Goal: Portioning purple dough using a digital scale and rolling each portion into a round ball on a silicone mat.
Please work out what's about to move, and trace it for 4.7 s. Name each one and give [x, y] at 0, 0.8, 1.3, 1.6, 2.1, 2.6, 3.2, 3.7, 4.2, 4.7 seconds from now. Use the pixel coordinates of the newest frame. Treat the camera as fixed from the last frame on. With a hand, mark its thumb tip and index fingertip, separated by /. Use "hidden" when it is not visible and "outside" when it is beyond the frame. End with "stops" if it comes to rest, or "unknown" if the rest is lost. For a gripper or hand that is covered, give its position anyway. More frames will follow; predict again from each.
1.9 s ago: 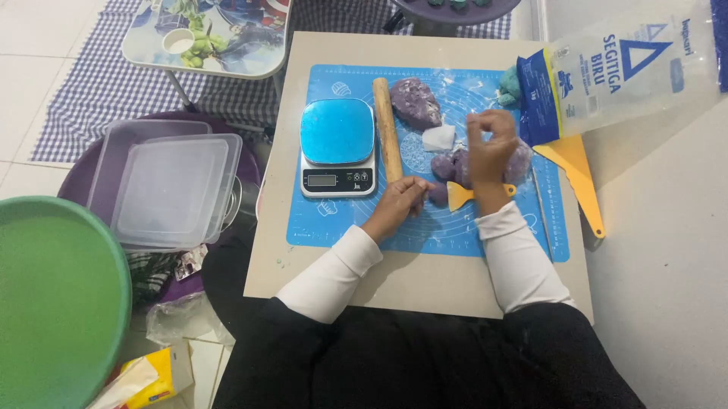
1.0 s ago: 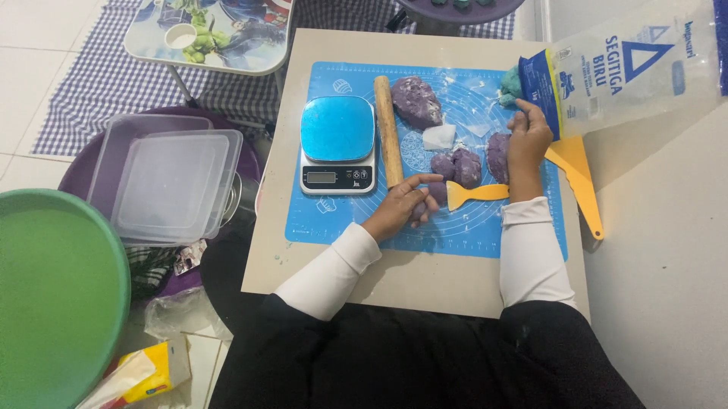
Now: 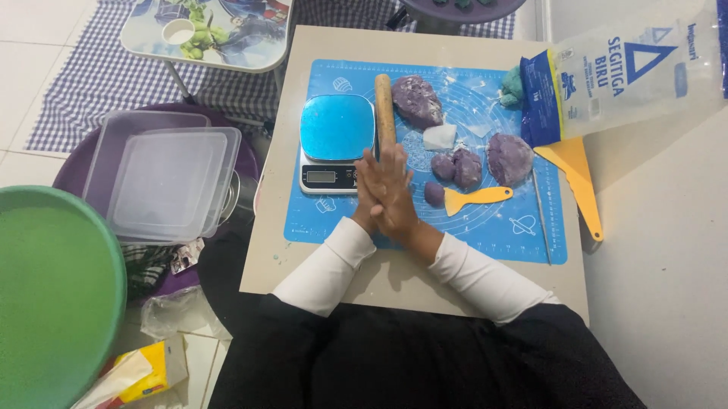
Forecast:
left hand: [357, 165]/[392, 144] [381, 166]/[372, 156] [356, 159]/[417, 138] [396, 168]/[374, 168] [319, 160]/[391, 146] [360, 153]/[405, 143] [378, 157]/[416, 172] [399, 166]/[388, 162] [405, 171]/[416, 159] [416, 176]/[419, 152]
right hand: [391, 197]/[373, 144] [377, 198]/[364, 164] [353, 218]/[345, 196] [371, 193]/[368, 180] [375, 207]/[360, 190] [392, 172]/[378, 140] [390, 177]/[381, 138] [386, 188]/[382, 135] [400, 183]/[410, 153] [419, 171]/[414, 164]

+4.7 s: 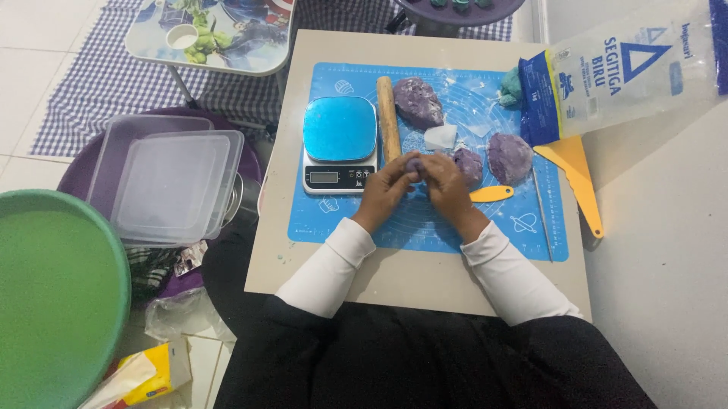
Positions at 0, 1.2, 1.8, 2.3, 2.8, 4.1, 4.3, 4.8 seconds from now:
small purple dough portion: [414, 167] [422, 166] [404, 167] [417, 168] [387, 157] hidden hidden hidden
wooden rolling pin: [389, 132] [389, 132] [389, 132] [389, 132] [390, 132] [496, 103] stops
left hand: [416, 174]/[419, 151] [414, 187]/[420, 157] [401, 166]/[406, 155] [418, 180]/[415, 154] [384, 157]/[388, 142] [403, 175]/[402, 145] [405, 179]/[403, 147] [382, 153]/[400, 170]
right hand: [418, 170]/[413, 163] [411, 170]/[415, 153] [399, 184]/[409, 149] [411, 176]/[417, 157] [394, 189]/[400, 156] [510, 131]/[516, 113] [412, 177]/[414, 162] [376, 226]/[370, 189]

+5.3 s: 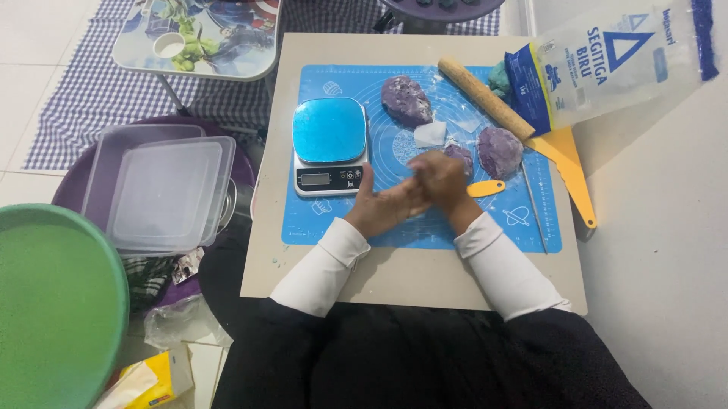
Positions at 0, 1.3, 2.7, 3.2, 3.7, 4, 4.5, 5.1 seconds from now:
small purple dough portion: hidden hidden [392, 176] [395, 175] [402, 170] [396, 161] [409, 167] [390, 172]
left hand: [360, 164]/[427, 176] [353, 155]/[376, 175] [388, 161]/[396, 154] [395, 171]/[403, 156] [404, 171]/[405, 152] [401, 169]/[396, 159] [401, 173]/[386, 149] [386, 168]/[393, 157]
right hand: [408, 165]/[415, 163] [367, 237]/[359, 179] [381, 190]/[392, 151] [382, 194]/[396, 145] [400, 170]/[397, 154] [393, 178]/[396, 148] [407, 164]/[399, 159] [395, 175]/[392, 162]

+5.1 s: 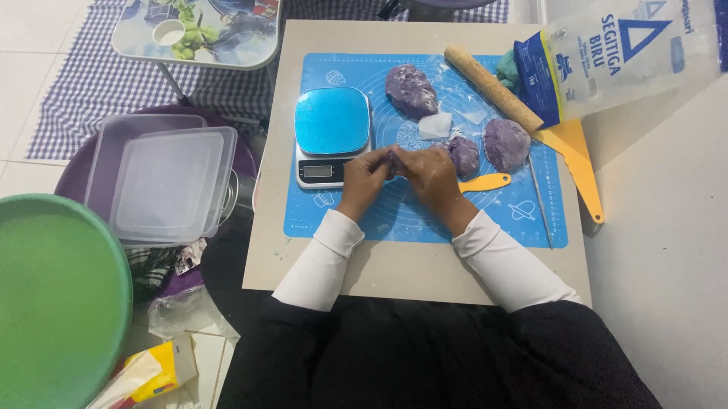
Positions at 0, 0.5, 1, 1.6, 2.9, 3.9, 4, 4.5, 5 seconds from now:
small purple dough portion: [394, 164] [396, 160] hidden hidden [413, 164] [417, 164] [413, 162] stops
left hand: [389, 160]/[396, 149] [392, 158]/[400, 148] [399, 162]/[390, 130] [402, 163]/[399, 134] [408, 155]/[415, 150] [407, 157]/[421, 154] [405, 157]/[418, 152] [418, 173]/[422, 152] [411, 166]/[417, 151]
right hand: [399, 166]/[396, 153] [391, 176]/[394, 144] [449, 66]/[438, 58] [458, 78]/[430, 72] [409, 167]/[408, 155] [420, 164]/[417, 159] [412, 171]/[410, 167] [411, 174]/[418, 154] [411, 171]/[416, 159]

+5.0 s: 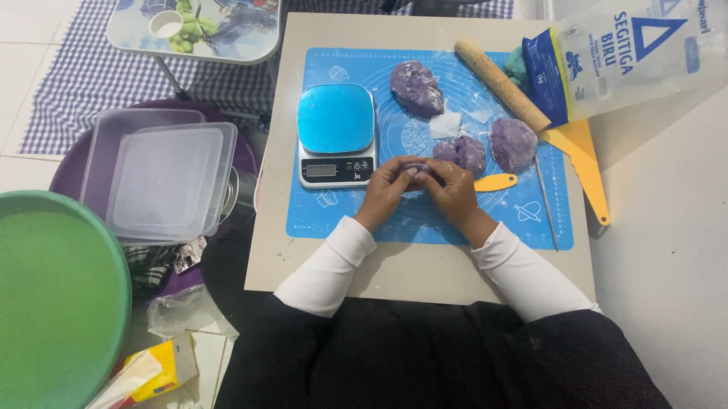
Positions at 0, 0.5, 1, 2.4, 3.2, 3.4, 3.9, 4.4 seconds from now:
small purple dough portion: [413, 169] [409, 166] [418, 173] [417, 180] [418, 180] [409, 177] [398, 179] [490, 120]
left hand: [415, 170]/[422, 156] [403, 165]/[411, 151] [421, 175]/[425, 156] [417, 166]/[432, 164] [414, 168]/[427, 164] [402, 161]/[416, 160] [396, 167]/[403, 144] [396, 161]/[413, 148]
right hand: [414, 175]/[420, 163] [415, 178]/[411, 159] [410, 183]/[422, 163] [418, 209]/[410, 157] [403, 187]/[409, 155] [401, 189]/[405, 159] [396, 194]/[398, 172] [479, 125]/[495, 97]

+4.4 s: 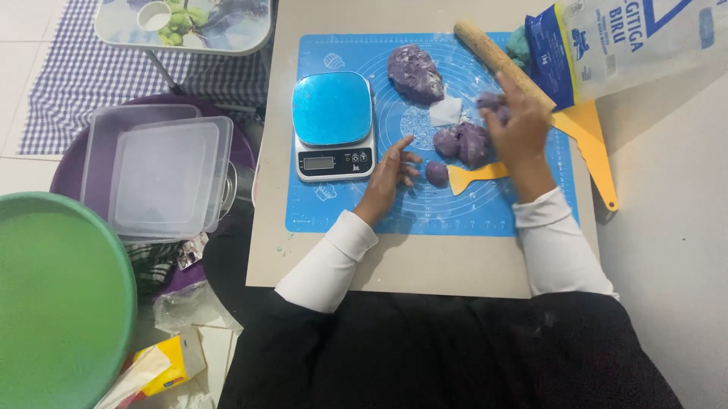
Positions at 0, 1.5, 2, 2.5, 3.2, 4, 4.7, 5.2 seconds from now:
small purple dough portion: [491, 105] hidden hidden hidden hidden hidden [417, 163] [429, 167]
left hand: [394, 151]/[412, 136] [412, 158]/[423, 149] [416, 161]/[424, 148] [418, 164]/[423, 149] [420, 166]/[424, 148] [414, 162]/[412, 137] [414, 157]/[408, 151] [416, 157]/[416, 147]
right hand: [480, 109]/[497, 80] [468, 99]/[463, 99] [455, 85]/[441, 78] [467, 106]/[448, 103] [472, 124]/[457, 126] [446, 128]/[433, 119] [409, 177]/[427, 152] [432, 163]/[430, 159]

